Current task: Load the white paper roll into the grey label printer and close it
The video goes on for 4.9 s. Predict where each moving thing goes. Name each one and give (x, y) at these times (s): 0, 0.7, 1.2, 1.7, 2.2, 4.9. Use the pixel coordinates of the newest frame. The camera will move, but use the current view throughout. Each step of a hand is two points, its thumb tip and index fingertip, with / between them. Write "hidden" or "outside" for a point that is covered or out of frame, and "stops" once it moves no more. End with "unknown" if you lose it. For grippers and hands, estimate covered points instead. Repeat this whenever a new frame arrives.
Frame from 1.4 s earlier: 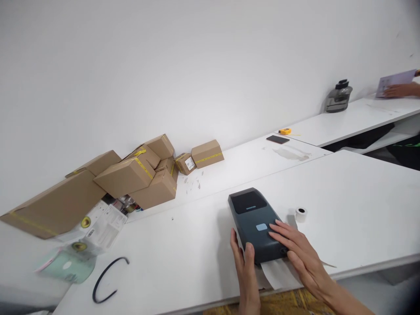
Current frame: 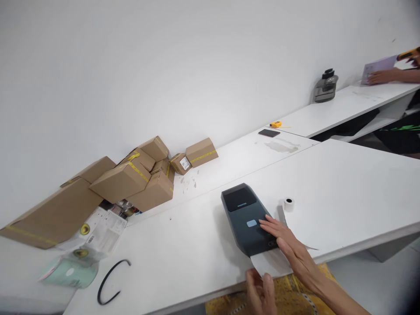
grey label printer: (248, 220) (248, 220) (247, 220) (250, 221) (248, 218) (247, 212)
left hand: (259, 265)/(259, 265) (271, 264)/(286, 293) (228, 247)/(234, 243) (237, 250)/(232, 235) (226, 245)/(226, 228) (227, 204)/(217, 200)
right hand: (275, 240)/(260, 227) (271, 237)/(257, 227) (260, 230)/(251, 225) (281, 239)/(275, 219) (279, 231)/(271, 212) (276, 195)/(266, 182)

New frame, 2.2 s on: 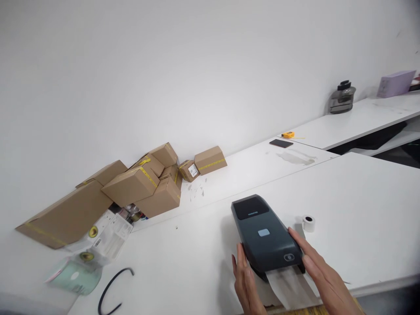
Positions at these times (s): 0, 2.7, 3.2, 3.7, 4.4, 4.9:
small white paper roll: (308, 224) (308, 224) (287, 224) (265, 224) (257, 223) (259, 233)
left hand: (239, 265)/(238, 245) (238, 217)/(226, 211) (238, 218)/(227, 211) (239, 219)/(227, 213) (244, 224)/(232, 213) (267, 256)/(273, 263)
right hand: (300, 254)/(289, 231) (294, 211)/(281, 196) unknown

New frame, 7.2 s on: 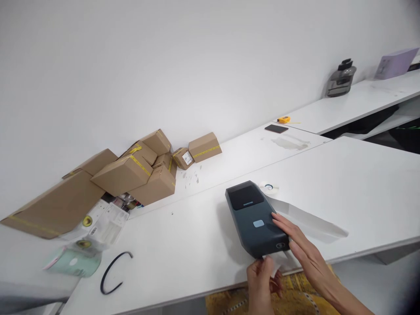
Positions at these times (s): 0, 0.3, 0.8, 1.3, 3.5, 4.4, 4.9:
grey label printer: (255, 220) (254, 221) (253, 220) (255, 215) (253, 210) (252, 210) (248, 210)
large white label roll: (269, 191) (269, 191) (269, 191) (269, 191) (269, 191) (274, 186) (247, 211)
small white paper roll: (251, 217) (251, 217) (251, 217) (251, 217) (290, 188) hidden hidden
left hand: (266, 258)/(277, 273) (272, 259)/(274, 279) (234, 247)/(233, 235) (221, 218)/(218, 205) (231, 203)/(224, 194) (231, 204)/(223, 194) (230, 203)/(221, 196)
right hand: (289, 241)/(273, 222) (284, 239)/(270, 225) (268, 233)/(257, 226) (273, 204)/(267, 182) (288, 190)/(283, 188) (276, 189)/(263, 176) (253, 225)/(235, 207)

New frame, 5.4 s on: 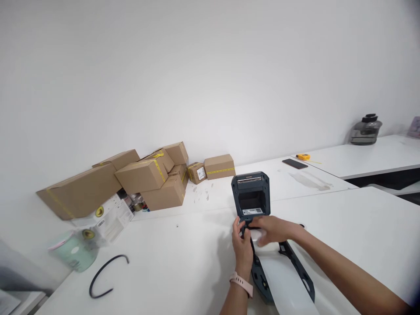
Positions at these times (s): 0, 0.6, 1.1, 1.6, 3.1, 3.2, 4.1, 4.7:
grey label printer: (264, 242) (271, 245) (271, 250) (272, 251) (271, 251) (271, 251) (275, 252) (271, 241)
left hand: (247, 227)/(239, 217) (262, 276)/(259, 255) outside (262, 270)/(242, 249) unknown
right hand: (257, 241)/(246, 227) (269, 195)/(257, 189) (301, 284)/(283, 261) (307, 295)/(287, 270) (291, 278)/(277, 260) (288, 274)/(276, 259) (316, 273)/(299, 246) (266, 178)/(262, 170)

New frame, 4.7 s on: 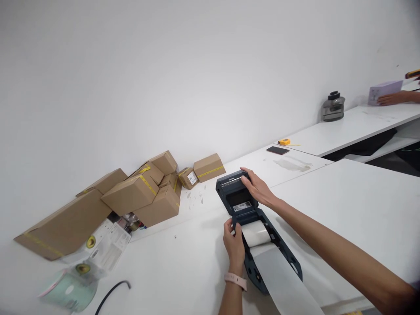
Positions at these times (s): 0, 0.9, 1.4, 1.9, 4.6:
large white label roll: (255, 234) (253, 233) (254, 235) (301, 236) (270, 210)
right hand: (242, 176)/(239, 167) (259, 244)/(239, 222) (262, 247)/(240, 231) (297, 239)/(286, 227) unknown

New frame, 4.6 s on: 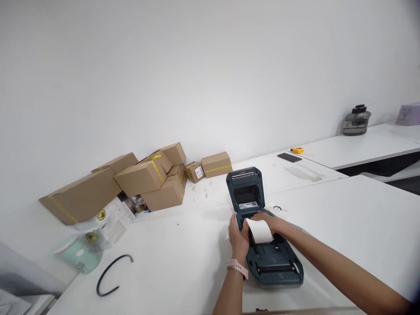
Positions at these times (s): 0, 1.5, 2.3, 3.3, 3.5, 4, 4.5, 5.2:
left hand: (245, 222)/(238, 215) (284, 295)/(294, 296) (270, 287)/(264, 266) (282, 281)/(290, 307) (280, 285)/outside (250, 273)/(241, 253) (235, 219)/(231, 211) (248, 223)/(236, 212)

